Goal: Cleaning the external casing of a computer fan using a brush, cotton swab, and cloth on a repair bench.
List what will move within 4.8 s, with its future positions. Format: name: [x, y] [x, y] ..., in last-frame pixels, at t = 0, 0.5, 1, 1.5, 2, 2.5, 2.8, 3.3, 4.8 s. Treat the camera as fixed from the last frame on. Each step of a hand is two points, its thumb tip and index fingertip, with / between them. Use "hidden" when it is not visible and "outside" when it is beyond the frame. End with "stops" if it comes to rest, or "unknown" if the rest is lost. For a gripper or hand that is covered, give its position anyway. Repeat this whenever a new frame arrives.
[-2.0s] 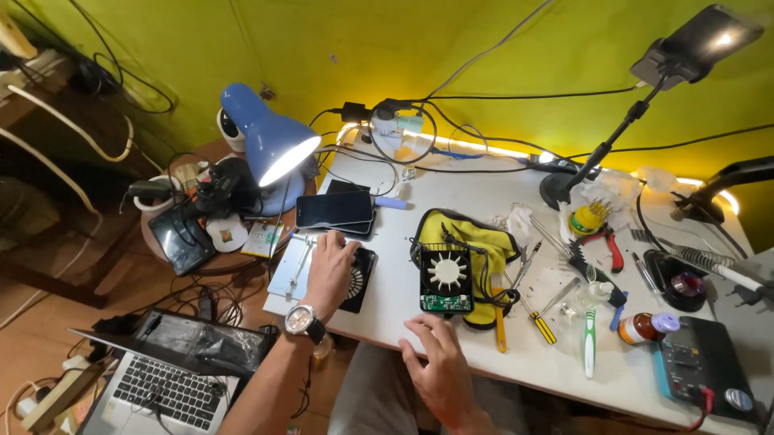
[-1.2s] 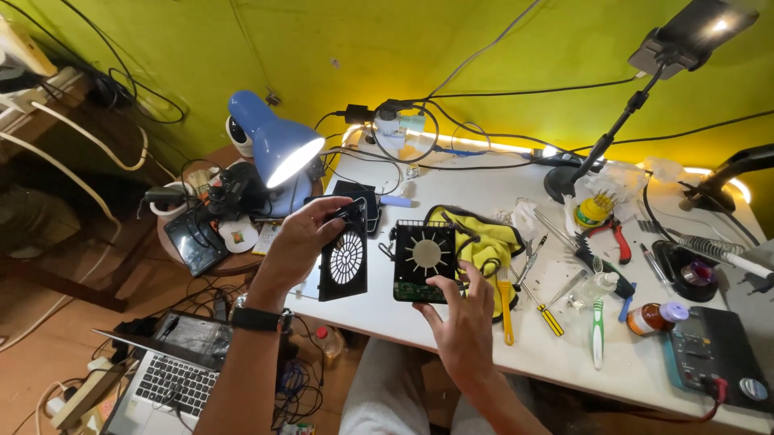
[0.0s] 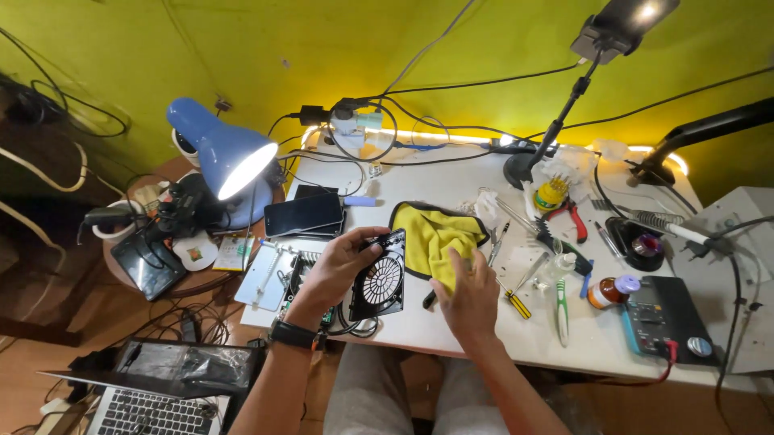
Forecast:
black fan grille cover: [381, 277] [380, 284] [389, 283] [428, 280] [445, 274] [456, 266] [450, 277] [429, 265] [452, 270]
yellow microfiber cloth: [437, 238] [443, 186] [435, 178] stops
small yellow-handled brush: [458, 306] [458, 306] [458, 306] [458, 306] [458, 306] [458, 306] [458, 306] [462, 297] [492, 255]
left hand: [382, 249]/[386, 228] [378, 253]/[384, 234] [383, 254]/[384, 234] [426, 252]/[415, 238] [398, 260]/[417, 255] [424, 286]/[422, 252] [421, 275]/[431, 260] [424, 282]/[420, 257] [438, 292]/[438, 253]
right hand: [434, 281]/[453, 250] [465, 189]/[469, 177] [436, 205]/[453, 194] [458, 267]/[455, 252] [470, 278]/[472, 268] [501, 273]/[492, 258] [496, 268]/[489, 264] [467, 307]/[469, 292] [492, 241]/[487, 261]

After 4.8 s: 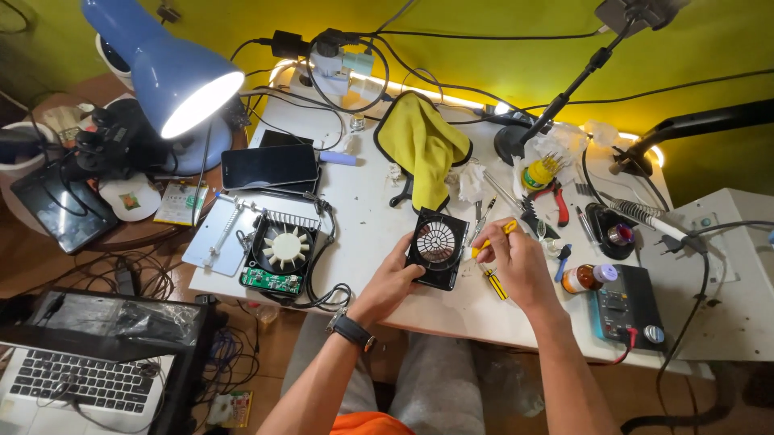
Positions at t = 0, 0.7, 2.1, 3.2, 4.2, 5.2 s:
small yellow-handled brush: [491, 240] [484, 244] [458, 254] [460, 282] stops
metal tweezers: [516, 252] [516, 252] [516, 252] [491, 235] [505, 244] [522, 248]
left hand: [419, 270]/[422, 227] [419, 269]/[423, 225] [418, 266]/[416, 220] [420, 253]/[419, 222] [427, 260]/[426, 221] [428, 259]/[425, 222]
right hand: [489, 223]/[479, 244] [485, 223]/[472, 247] [463, 269]/[467, 244] [496, 265]/[512, 245] [481, 234]/[480, 227] [500, 238]/[494, 231]

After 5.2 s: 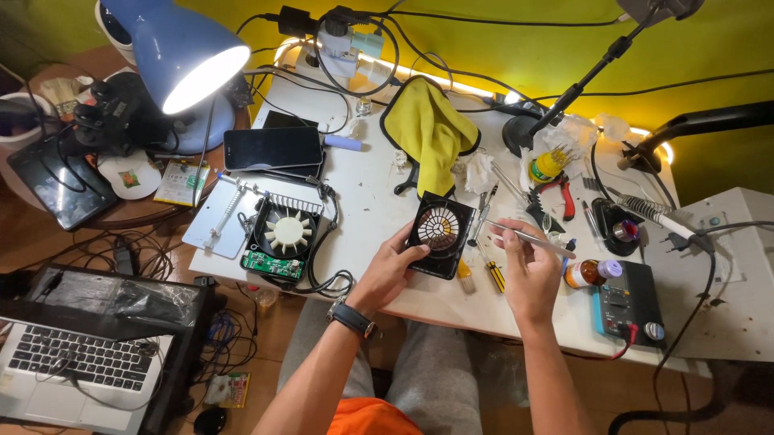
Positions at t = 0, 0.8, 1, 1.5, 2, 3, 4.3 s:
right hand: [509, 228]/[503, 221] [496, 227]/[495, 222] [495, 227]/[492, 222] [497, 228]/[492, 224] [518, 237]/[516, 232] [518, 255]/[517, 246] [483, 253]/[481, 236]

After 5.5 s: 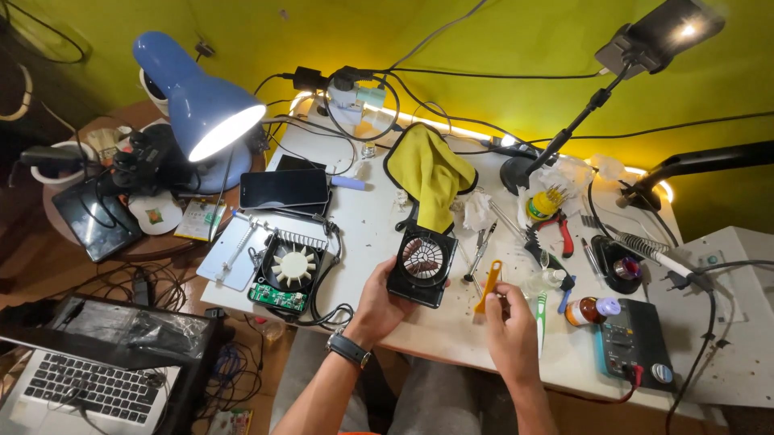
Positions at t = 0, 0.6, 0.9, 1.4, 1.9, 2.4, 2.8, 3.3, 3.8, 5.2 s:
black fan grille cover: [422, 265] [416, 262] [412, 262] [415, 264] [424, 267] [425, 272] [424, 281] [426, 273] [428, 277] [428, 279]
small yellow-handled brush: [487, 290] [444, 275] [452, 274] [467, 269] [444, 275] [445, 274] [441, 255] [445, 281] [461, 254] [458, 260]
left hand: [398, 256]/[425, 249] [384, 245]/[417, 248] [383, 245]/[412, 248] [387, 247]/[418, 253] [397, 256]/[416, 262] [397, 255]/[424, 268] [399, 256]/[430, 266] [398, 258]/[428, 267] [409, 258]/[433, 266] [405, 257]/[434, 262]
right hand: [492, 297]/[485, 292] [443, 275]/[446, 275] [445, 274]/[447, 271] [459, 268]/[460, 265] [432, 282]/[429, 273] [438, 279]/[437, 271] [433, 258]/[433, 249] [432, 286]/[434, 276] [448, 251]/[454, 250] [443, 258]/[449, 254]

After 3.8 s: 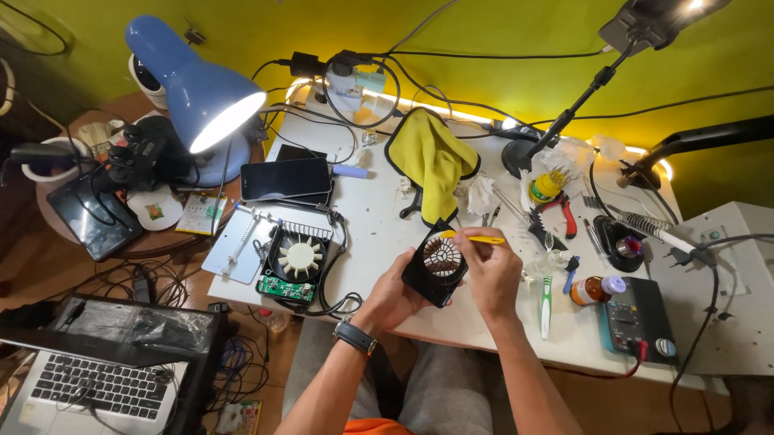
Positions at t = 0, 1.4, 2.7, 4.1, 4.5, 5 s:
small yellow-handled brush: [472, 238] [469, 244] [463, 258] [499, 256] [497, 246] [475, 254]
right hand: [457, 235]/[463, 234] [453, 243]/[459, 239] [446, 257]/[447, 251] [489, 252]/[488, 249] [486, 245]/[481, 233] [463, 255]/[454, 247]

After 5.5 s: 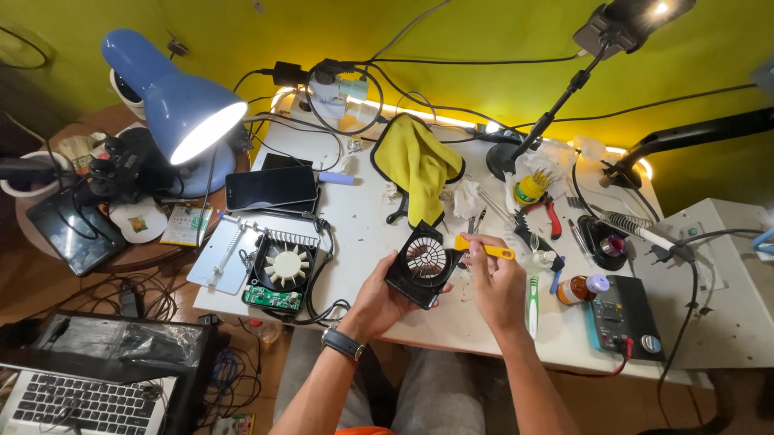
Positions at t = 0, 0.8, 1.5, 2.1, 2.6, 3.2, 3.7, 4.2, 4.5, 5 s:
black fan grille cover: [423, 263] [419, 263] [411, 257] [418, 258] [436, 262] [428, 250] stops
small yellow-handled brush: [483, 248] [445, 259] [447, 304] stops
small clear spray bottle: [536, 261] [536, 261] [536, 261] [528, 270] [479, 293] [470, 307] [473, 287] [475, 289] [459, 292] [476, 283]
left hand: [397, 248]/[425, 250] [394, 250]/[418, 254] [389, 245]/[412, 245] [389, 254]/[406, 250] [409, 263]/[419, 252] [406, 262]/[413, 245] [414, 268]/[413, 241] stops
right hand: [468, 245]/[467, 236] [433, 255]/[431, 255] [485, 277]/[489, 265] [523, 261]/[570, 248] [487, 281]/[496, 254] [478, 296]/[480, 268] [469, 285]/[474, 260] [468, 283]/[471, 266] [454, 287]/[457, 267] [464, 270]/[474, 252]

